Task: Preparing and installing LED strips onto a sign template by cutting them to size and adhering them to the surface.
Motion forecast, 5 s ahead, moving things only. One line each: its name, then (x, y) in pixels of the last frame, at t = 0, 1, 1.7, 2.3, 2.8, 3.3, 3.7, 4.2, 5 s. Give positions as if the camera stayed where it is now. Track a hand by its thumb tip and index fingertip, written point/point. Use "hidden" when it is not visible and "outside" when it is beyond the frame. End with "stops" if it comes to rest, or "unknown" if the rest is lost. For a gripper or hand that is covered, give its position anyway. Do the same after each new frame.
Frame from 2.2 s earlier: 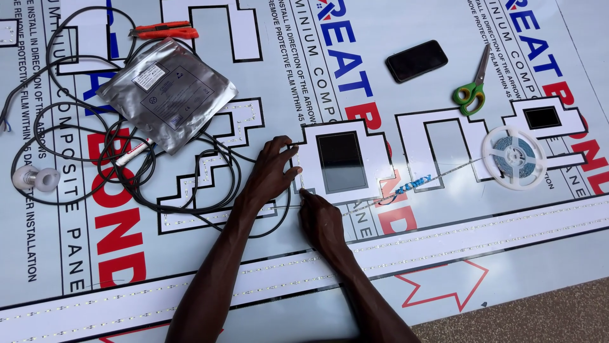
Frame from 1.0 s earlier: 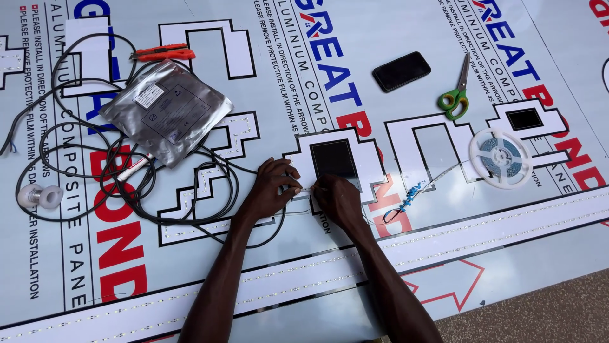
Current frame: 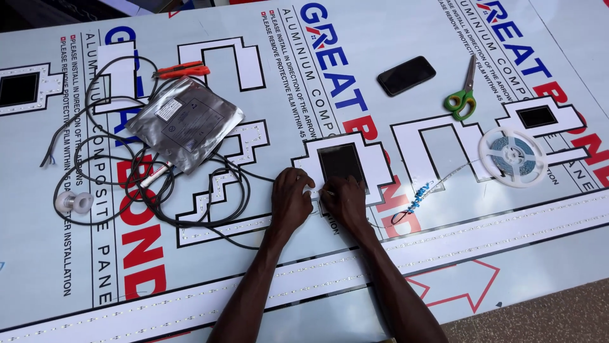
LED strip with blue backing: (397, 218) (397, 219) (364, 217) (368, 219) stops
left hand: (307, 193)/(313, 189) (312, 213)/(318, 192) (309, 214)/(316, 193) (311, 211)/(317, 194) stops
right hand: (323, 192)/(325, 193) (323, 168)/(315, 155) (369, 157)/(360, 138) (376, 177)/(363, 158) (377, 176)/(364, 158) (376, 174)/(364, 155) (383, 169)/(372, 153) (387, 170)/(377, 154) (391, 182)/(380, 166)

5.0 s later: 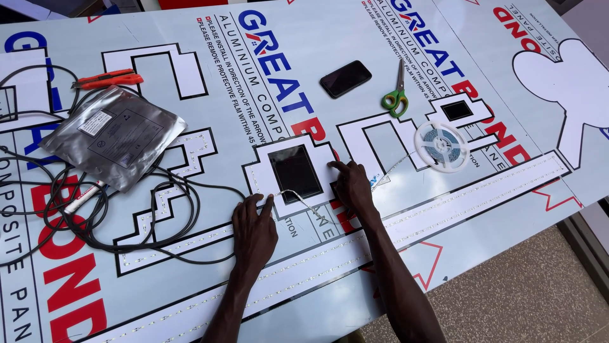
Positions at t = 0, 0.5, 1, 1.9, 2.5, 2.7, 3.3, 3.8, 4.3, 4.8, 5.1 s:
LED strip with blue backing: (324, 219) (324, 218) (324, 218) (322, 217) (324, 219) (325, 219) (354, 213) (354, 210) (363, 213) (323, 203) (323, 206)
right hand: (342, 178)/(330, 165) (346, 188)/(334, 174) (344, 189)/(334, 174) (327, 164)/(312, 150) (332, 177)/(317, 158) (333, 177)/(319, 159) (302, 200)/(297, 181) (289, 220)/(280, 203) (325, 222)/(312, 202) (334, 209)/(325, 198) (336, 206)/(328, 195)

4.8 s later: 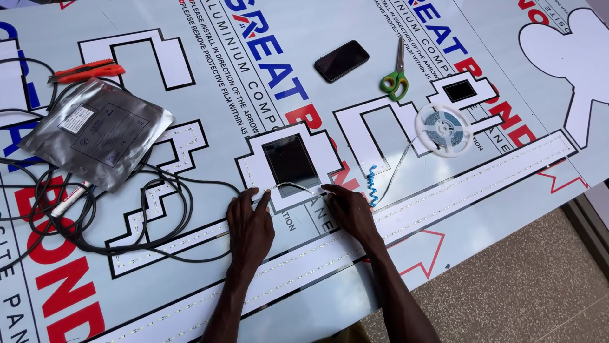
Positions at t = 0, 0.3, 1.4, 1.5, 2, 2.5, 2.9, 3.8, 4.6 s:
LED strip with blue backing: (321, 194) (322, 197) (328, 199) (328, 199) (328, 200) (329, 199) (364, 212) (345, 202) (338, 202)
left hand: (266, 210)/(270, 194) (265, 210)/(270, 195) (265, 209)/(270, 195) (265, 209)/(270, 195) (265, 209)/(270, 195) (265, 209)/(270, 194) (266, 208)/(269, 193) (268, 190)/(270, 191) (266, 193)/(268, 194)
right hand: (333, 200)/(323, 189) (335, 196)/(326, 184) (345, 179)/(335, 169) (345, 179)/(335, 169) (345, 180)/(335, 169) (345, 180)/(335, 168) (316, 189)/(308, 176) (285, 210)/(279, 194) (287, 217)/(274, 199)

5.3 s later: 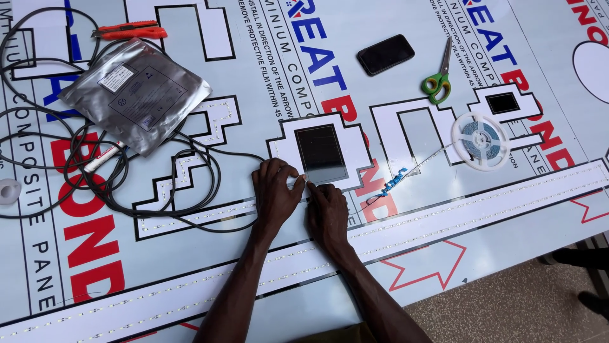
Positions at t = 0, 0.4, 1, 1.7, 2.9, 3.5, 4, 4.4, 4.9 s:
LED strip with blue backing: (371, 200) (371, 199) (367, 197) (369, 189) (379, 205) (370, 215) (362, 223) (362, 212) (382, 206)
left hand: (301, 176)/(296, 179) (298, 177)/(296, 179) (298, 177)/(297, 178) (297, 181)/(299, 180) (303, 183)/(300, 175) (303, 186)/(305, 186) (304, 190)/(304, 188) (301, 200)/(309, 202) (304, 194)/(307, 196)
right hand: (314, 203)/(308, 185) (311, 204)/(304, 189) (309, 207)/(301, 192) (309, 203)/(305, 189) (319, 215)/(322, 211) (316, 218)/(315, 213) (315, 220)/(316, 216) (316, 220)/(313, 218) (324, 188)/(329, 193)

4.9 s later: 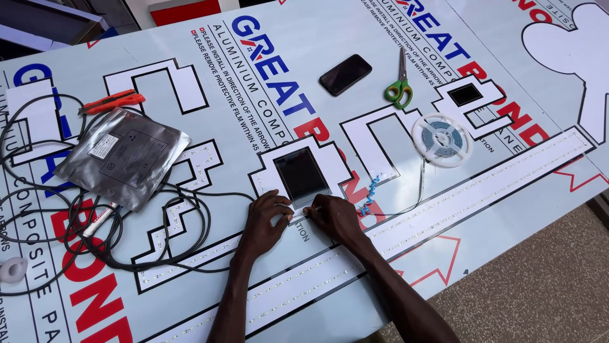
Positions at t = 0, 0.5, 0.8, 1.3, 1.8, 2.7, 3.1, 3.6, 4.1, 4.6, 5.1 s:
LED strip with blue backing: (365, 212) (363, 207) (364, 208) (324, 202) (326, 200) (337, 196) (342, 196) (346, 194) (343, 192) (340, 194) (336, 187)
left hand: (290, 217)/(293, 218) (293, 215)/(291, 214) (294, 215)/(293, 207) (293, 216)/(294, 206) (294, 216)/(295, 211) (346, 219)/(332, 202) (339, 205)/(337, 200) (345, 205)/(342, 197) (339, 198)/(341, 196) (336, 200)/(340, 195) (339, 207)/(342, 195)
right hand: (307, 207)/(315, 210) (308, 206)/(314, 208) (308, 206)/(313, 207) (337, 198)/(334, 194) (336, 195)/(340, 195) (342, 193)/(344, 193) (350, 191)/(349, 194) (351, 189)/(348, 190) (350, 187)/(345, 188) (339, 186)/(334, 186) (339, 187)/(327, 177)

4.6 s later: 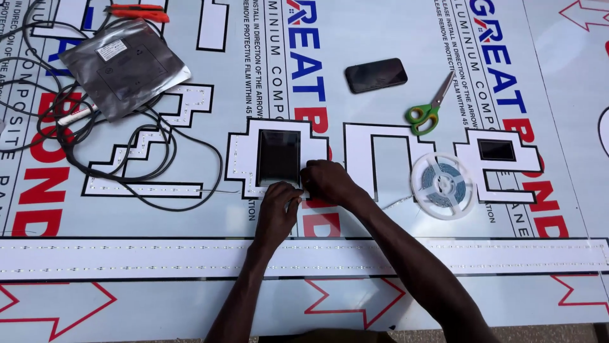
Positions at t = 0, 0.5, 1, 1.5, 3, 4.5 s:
white LED strip reel: (443, 185) (443, 185) (443, 185) (443, 185) (373, 198) (268, 150)
LED strip with blue backing: (304, 194) (305, 186) (311, 182) (354, 157) (333, 152) (331, 164)
left hand: (297, 198)/(304, 195) (297, 205)/(306, 196) (297, 205)/(305, 200) (297, 201)/(305, 197) (305, 168)/(300, 139) (260, 164)/(245, 147)
right hand: (307, 186)/(304, 184) (307, 187)/(302, 172) (310, 176)/(307, 175) (421, 113)/(419, 114) (417, 205)/(411, 209) (347, 183)/(329, 181)

